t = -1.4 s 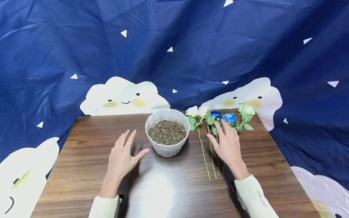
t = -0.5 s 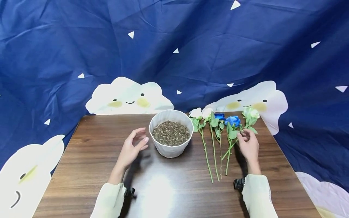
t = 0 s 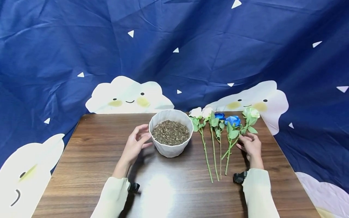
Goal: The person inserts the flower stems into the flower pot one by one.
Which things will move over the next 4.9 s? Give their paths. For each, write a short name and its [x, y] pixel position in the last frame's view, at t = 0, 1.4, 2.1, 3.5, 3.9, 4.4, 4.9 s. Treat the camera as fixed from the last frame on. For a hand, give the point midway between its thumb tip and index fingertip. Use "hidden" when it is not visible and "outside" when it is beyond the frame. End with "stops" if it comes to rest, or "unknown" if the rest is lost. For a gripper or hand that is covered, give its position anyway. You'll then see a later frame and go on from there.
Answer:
green-white rose: [243, 131] [250, 128] [257, 119] [263, 99] [266, 93] [262, 89] [251, 86]
right hand: [247, 134] [248, 132] [255, 124] [258, 111] [256, 107] [251, 102] [239, 98]

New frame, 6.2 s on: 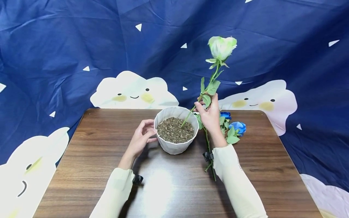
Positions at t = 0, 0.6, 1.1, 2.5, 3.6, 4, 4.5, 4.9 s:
green-white rose: [210, 82] [198, 82] [188, 81] [173, 89] [169, 88] stops
right hand: [204, 97] [195, 98] [189, 99] [179, 109] [184, 109] [205, 106] [219, 113] [223, 120]

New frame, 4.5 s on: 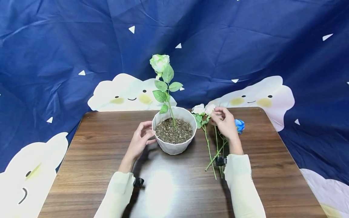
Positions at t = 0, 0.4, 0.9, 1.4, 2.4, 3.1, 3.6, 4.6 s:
pale pink rose: [215, 128] [215, 128] [215, 128] [217, 128] [221, 121] [230, 110] [234, 106] [233, 98]
right hand: [217, 112] [221, 119] [220, 125] [221, 129] [224, 118] [233, 109] [236, 105] [236, 98]

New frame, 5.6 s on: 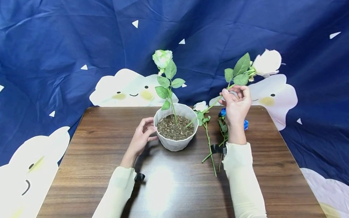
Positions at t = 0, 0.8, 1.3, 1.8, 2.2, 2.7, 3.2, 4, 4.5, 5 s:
pale pink rose: [237, 84] [210, 81] [198, 80] [189, 81] [189, 83] [184, 87] stops
right hand: [232, 88] [208, 88] [198, 89] [189, 91] [189, 93] [185, 97] [185, 100] [195, 101] [210, 109] [214, 119]

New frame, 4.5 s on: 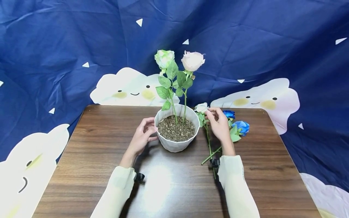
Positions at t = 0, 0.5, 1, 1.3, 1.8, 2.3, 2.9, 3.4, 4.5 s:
white rose: [208, 132] [208, 132] [207, 133] [207, 133] [210, 125] [215, 119] [228, 108] [235, 101] [225, 88]
right hand: [211, 111] [215, 121] [210, 132] [210, 133] [213, 126] [219, 119] [230, 110] [235, 102] [223, 93]

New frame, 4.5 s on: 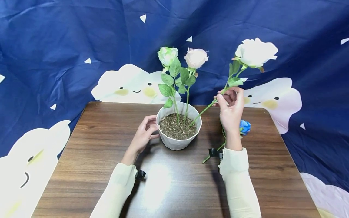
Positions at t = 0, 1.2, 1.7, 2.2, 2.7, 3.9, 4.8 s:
white rose: [229, 87] [208, 89] [204, 89] [200, 90] [195, 91] [199, 92] [198, 89]
right hand: [226, 92] [207, 97] [203, 99] [201, 101] [197, 103] [199, 102] [215, 108]

